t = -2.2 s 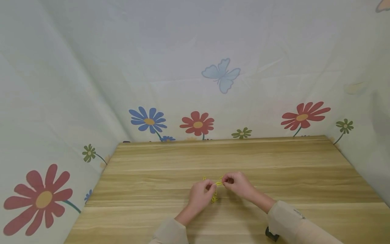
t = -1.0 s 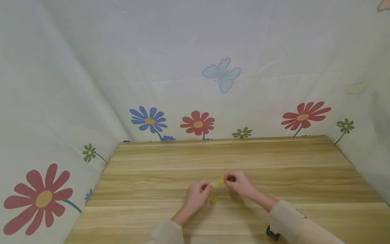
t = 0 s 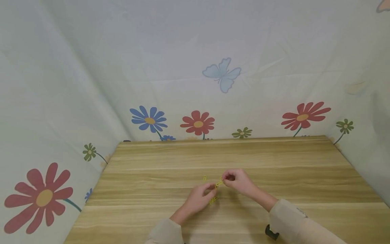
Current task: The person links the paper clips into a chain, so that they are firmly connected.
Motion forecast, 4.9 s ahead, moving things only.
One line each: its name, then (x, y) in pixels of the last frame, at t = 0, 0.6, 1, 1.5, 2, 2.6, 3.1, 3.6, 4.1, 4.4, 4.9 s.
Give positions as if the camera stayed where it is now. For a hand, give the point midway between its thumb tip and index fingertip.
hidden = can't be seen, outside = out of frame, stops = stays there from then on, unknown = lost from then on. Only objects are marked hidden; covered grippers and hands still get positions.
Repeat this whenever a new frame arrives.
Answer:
yellow paper clip chain: (213, 199) (213, 198) (211, 197) (206, 193) (198, 194) (196, 194) (198, 195) stops
yellow paper clip: (220, 183) (220, 183) (218, 181) (203, 176) (195, 175) (193, 177) (196, 179) (197, 180) stops
left hand: (213, 185) (215, 183) (211, 182) (199, 176) (190, 176) (188, 178) (190, 180) (191, 181) stops
right hand: (219, 180) (218, 180) (217, 178) (221, 173) (222, 170) (219, 174) (217, 173) (217, 175) (218, 177) (219, 176) (221, 175)

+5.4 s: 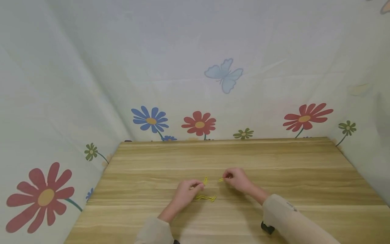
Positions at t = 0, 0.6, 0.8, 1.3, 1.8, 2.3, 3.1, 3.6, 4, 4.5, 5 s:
yellow paper clip: (221, 180) (215, 182) (214, 183) (213, 184) (213, 184) (214, 183) (213, 184) (213, 184) (213, 185) (208, 188) (198, 183)
left hand: (200, 183) (205, 184) (206, 185) (206, 185) (205, 185) (203, 186) (206, 189) (209, 186) (209, 186) (204, 189) (194, 185)
right hand: (219, 177) (213, 180) (212, 181) (211, 182) (211, 183) (214, 181) (211, 181) (210, 181) (211, 181) (210, 179) (210, 177)

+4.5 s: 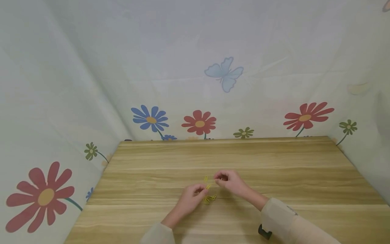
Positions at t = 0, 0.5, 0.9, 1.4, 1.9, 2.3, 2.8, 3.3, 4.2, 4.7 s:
yellow paper clip chain: (208, 198) (202, 197) (199, 196) (196, 196) (196, 197) (197, 198) (197, 198) (197, 198) (203, 197) (205, 197)
yellow paper clip: (208, 187) (198, 182) (192, 179) (189, 177) (189, 179) (190, 179) (191, 180) (191, 181) (201, 184) hidden
left hand: (204, 188) (194, 185) (188, 181) (184, 180) (184, 182) (185, 183) (185, 183) (186, 183) (197, 186) (201, 186)
right hand: (211, 179) (210, 176) (206, 178) (203, 178) (201, 179) (203, 179) (205, 179) (207, 181) stops

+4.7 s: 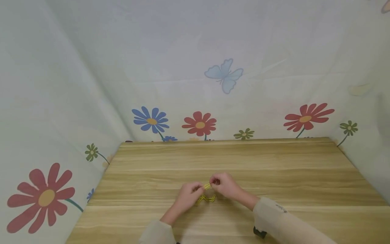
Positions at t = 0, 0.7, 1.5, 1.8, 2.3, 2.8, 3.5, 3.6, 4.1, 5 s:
yellow paper clip chain: (205, 198) (204, 198) (203, 198) (203, 199) (204, 198) (205, 198) (205, 198) (205, 198) (203, 197) (192, 193)
yellow paper clip: (208, 186) (207, 186) (209, 185) (209, 184) (208, 184) (208, 184) (209, 184) (209, 184) (203, 177) (180, 169)
left hand: (201, 187) (200, 188) (198, 189) (197, 189) (199, 190) (201, 188) (204, 183) (204, 183) (196, 176) (176, 168)
right hand: (207, 183) (206, 184) (209, 182) (209, 182) (208, 181) (208, 182) (207, 181) (207, 181) (210, 177) (214, 182)

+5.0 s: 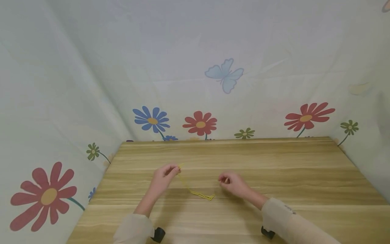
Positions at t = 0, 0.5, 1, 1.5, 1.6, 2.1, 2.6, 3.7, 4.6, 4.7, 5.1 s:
yellow paper clip chain: (193, 192) (188, 192) (187, 193) (189, 194) (190, 194) (194, 192) (199, 194) (207, 197) (215, 198) stops
yellow paper clip: (180, 168) (173, 171) (172, 174) (170, 175) (169, 175) (171, 177) (178, 178) (199, 185) (209, 187) (209, 187) (212, 188)
left hand: (177, 167) (170, 171) (167, 175) (165, 176) (165, 176) (167, 177) (175, 179) (195, 185) (204, 188) (205, 188) (207, 189)
right hand: (215, 181) (207, 191) (207, 194) (210, 191) (211, 191) (215, 186) (219, 185) (219, 189) (215, 184) stops

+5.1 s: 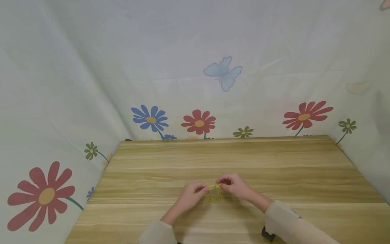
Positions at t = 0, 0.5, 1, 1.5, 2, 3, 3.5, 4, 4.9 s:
yellow paper clip chain: (214, 197) (214, 195) (214, 194) (215, 194) (215, 195) (216, 196) (217, 198) (218, 198) (222, 200)
right hand: (215, 183) (214, 181) (214, 182) (214, 183) (214, 185) (213, 184) (214, 188) (218, 188) (222, 186)

